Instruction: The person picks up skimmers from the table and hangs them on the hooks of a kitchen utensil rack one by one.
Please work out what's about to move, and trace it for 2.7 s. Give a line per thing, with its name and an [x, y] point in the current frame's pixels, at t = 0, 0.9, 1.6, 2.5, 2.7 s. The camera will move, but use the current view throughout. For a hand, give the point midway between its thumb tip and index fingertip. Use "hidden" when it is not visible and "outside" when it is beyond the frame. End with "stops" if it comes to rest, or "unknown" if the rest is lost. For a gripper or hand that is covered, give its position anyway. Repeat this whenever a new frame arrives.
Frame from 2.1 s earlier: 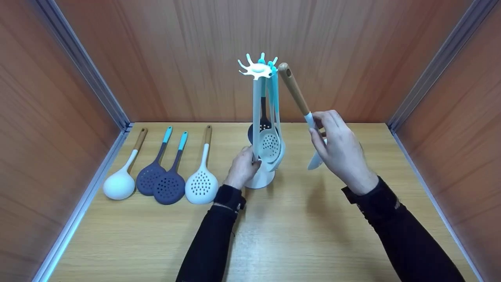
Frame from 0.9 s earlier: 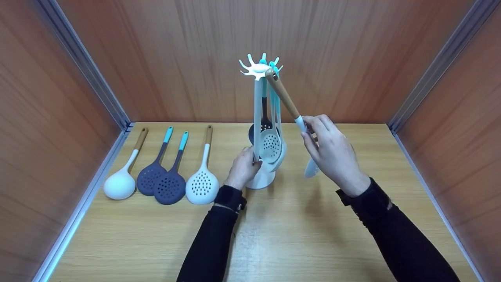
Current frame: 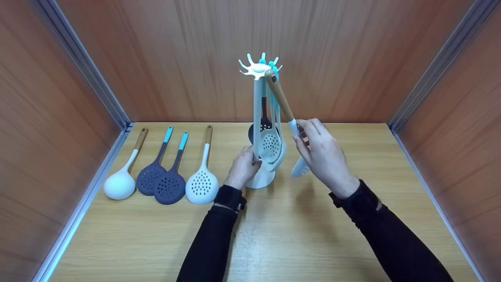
white skimmer with wooden handle: [294, 126] [285, 130] [278, 131] [274, 132] [274, 131]
right hand: [291, 131] [281, 136] [275, 139] [269, 141] [270, 141]

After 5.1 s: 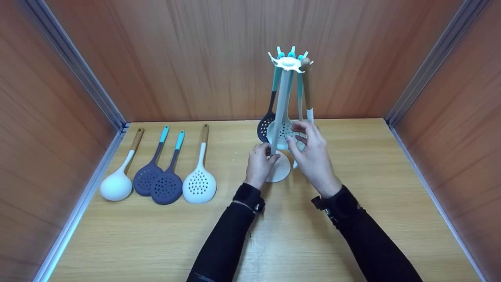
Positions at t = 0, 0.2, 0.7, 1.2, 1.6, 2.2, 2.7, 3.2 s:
left hand: [274, 153] [272, 153] [271, 154] [266, 156] [262, 157] [256, 156] [251, 155] [245, 152]
right hand: [287, 131] [282, 130] [274, 129] [272, 129] [272, 129] [268, 138] stops

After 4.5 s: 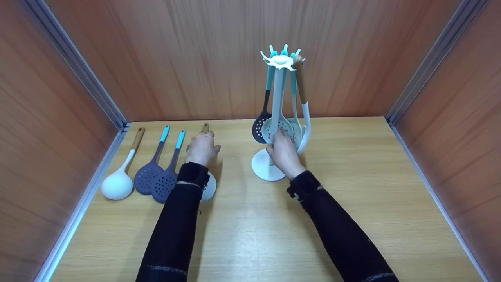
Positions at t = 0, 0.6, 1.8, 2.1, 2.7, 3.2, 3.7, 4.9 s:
white skimmer with wooden handle: [207, 175] [203, 163] [202, 162] [203, 160] [205, 150] [205, 144] [205, 138] [207, 126]
left hand: [212, 141] [200, 149] [199, 157] [200, 155] [202, 147] [202, 144] [201, 140] [202, 130]

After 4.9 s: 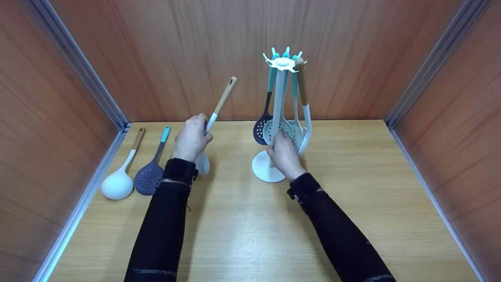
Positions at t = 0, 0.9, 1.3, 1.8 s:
white skimmer with wooden handle: [208, 127] [214, 117] [218, 112] [223, 109]
left hand: [204, 130] [210, 120] [213, 116] [219, 112]

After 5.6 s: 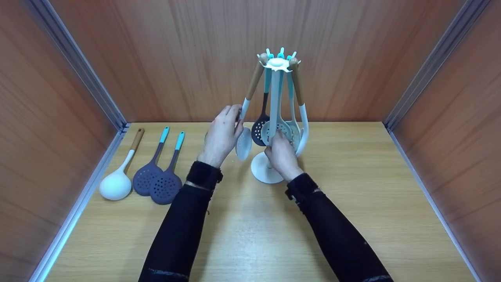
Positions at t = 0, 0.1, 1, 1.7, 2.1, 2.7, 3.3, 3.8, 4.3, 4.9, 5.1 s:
left hand: [239, 116] [239, 116] [242, 119] [238, 120] [229, 125] [216, 130] [201, 138] [190, 143] [181, 151] [178, 155] [177, 156]

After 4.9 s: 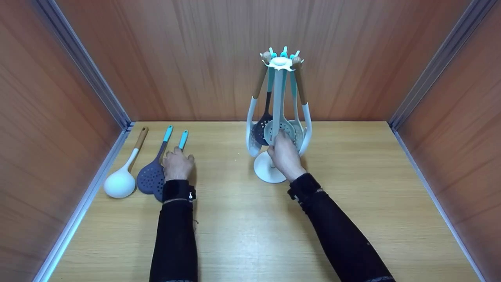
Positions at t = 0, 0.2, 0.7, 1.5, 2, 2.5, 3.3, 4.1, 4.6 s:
dark skimmer with turquoise handle: [174, 166] [174, 166] [174, 166] [183, 162] [185, 161] [188, 158] [191, 151] [193, 142] [194, 137]
left hand: [181, 154] [181, 155] [180, 156] [185, 153] [187, 155] [189, 156] [189, 150] [189, 140] [190, 137]

